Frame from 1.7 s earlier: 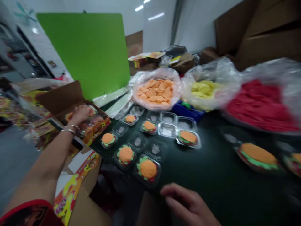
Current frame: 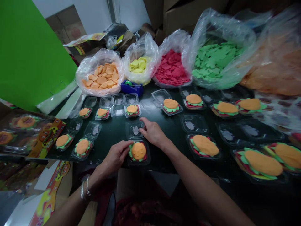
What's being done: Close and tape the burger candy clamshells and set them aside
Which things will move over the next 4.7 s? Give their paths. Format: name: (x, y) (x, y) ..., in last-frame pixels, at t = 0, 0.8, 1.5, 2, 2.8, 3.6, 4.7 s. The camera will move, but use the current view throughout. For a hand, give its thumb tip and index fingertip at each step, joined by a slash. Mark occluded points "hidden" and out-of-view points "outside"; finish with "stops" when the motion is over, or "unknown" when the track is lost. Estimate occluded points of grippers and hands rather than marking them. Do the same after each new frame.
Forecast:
clear clamshell with burger candy: (139, 151) (142, 149) (143, 148) (144, 146) (145, 149) (145, 148) (144, 142)
left hand: (129, 148)/(135, 144) (129, 128)/(128, 123) (132, 123)/(135, 124) (141, 159)/(149, 151) (137, 138)/(137, 140) (142, 137)/(139, 140) (138, 129)/(137, 132)
right hand: (141, 129)/(139, 120) (147, 161)/(147, 138) (147, 162)/(149, 141) (146, 160)/(151, 135) (145, 159)/(143, 137) (144, 159)/(143, 138) (148, 130)/(155, 138)

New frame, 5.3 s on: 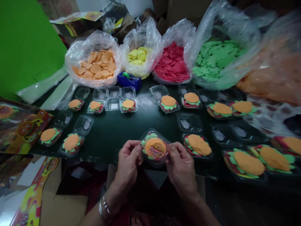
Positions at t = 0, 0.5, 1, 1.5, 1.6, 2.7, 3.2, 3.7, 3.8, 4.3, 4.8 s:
clear clamshell with burger candy: (155, 149) (155, 178) (160, 198) (161, 213) (163, 216) (139, 199) (146, 155) (143, 152) (142, 154) (145, 157) (154, 183)
left hand: (141, 144)/(139, 145) (142, 175)/(142, 167) (147, 197)/(148, 184) (152, 202)/(153, 193) (154, 205)/(156, 197) (129, 186)/(128, 190) (132, 148)/(129, 149) (136, 137)/(139, 139) (141, 133)/(144, 137) (147, 137)/(148, 141) (147, 163)/(150, 164)
right hand: (170, 145)/(169, 154) (169, 169)/(170, 182) (173, 188)/(177, 201) (173, 200)/(176, 212) (174, 204)/(176, 216) (154, 195)/(158, 204) (161, 154)/(162, 167) (158, 144)/(164, 157) (157, 144)/(163, 157) (157, 148)/(165, 162) (162, 173)/(174, 188)

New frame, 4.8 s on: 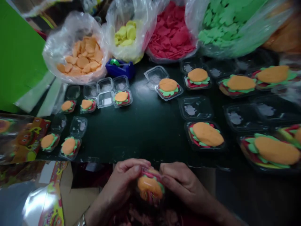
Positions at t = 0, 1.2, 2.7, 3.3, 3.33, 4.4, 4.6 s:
clear clamshell with burger candy: (150, 186) (139, 162) (135, 133) (139, 135) stops
left hand: (141, 165)/(147, 164) (136, 140)/(145, 139) (138, 115)/(137, 127) (132, 112)/(137, 115) (131, 112)/(136, 114) (133, 128)/(130, 130) (134, 128)/(130, 129)
right hand: (159, 175)/(174, 189) (154, 146)/(163, 160) (144, 143)/(148, 147) (138, 148)/(135, 129) (138, 149)/(135, 130) (135, 148)/(138, 131) (135, 146)/(138, 131)

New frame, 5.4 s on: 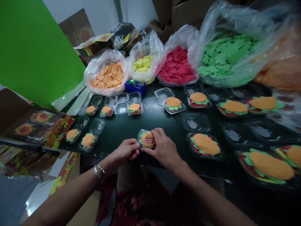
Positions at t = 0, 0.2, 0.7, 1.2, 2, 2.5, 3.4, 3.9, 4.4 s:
clear clamshell with burger candy: (147, 139) (146, 141) (148, 144) (149, 144) (150, 144) (151, 143) (150, 145) (149, 145) (147, 142)
left hand: (142, 144)/(137, 149) (142, 141)/(138, 143) (146, 135)/(141, 135) (144, 136)/(143, 137) (146, 134)/(144, 137) (148, 134)/(144, 137) (145, 131)/(143, 136) stops
right hand: (143, 147)/(148, 135) (143, 150)/(149, 135) (145, 154)/(148, 136) (146, 155)/(150, 136) (146, 157)/(150, 135) (146, 153)/(150, 135) (148, 157)/(150, 134) (148, 155)/(149, 136) (147, 153)/(151, 133)

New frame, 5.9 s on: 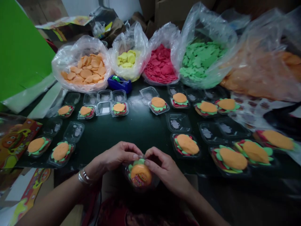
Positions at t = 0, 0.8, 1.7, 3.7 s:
clear clamshell with burger candy: (140, 174) (170, 212) outside hidden
left hand: (140, 159)/(141, 158) (169, 197)/(168, 195) (182, 216)/(181, 219) unknown
right hand: (146, 163)/(149, 166) (171, 195)/(172, 198) (184, 216)/(185, 223) (123, 77)/(125, 79)

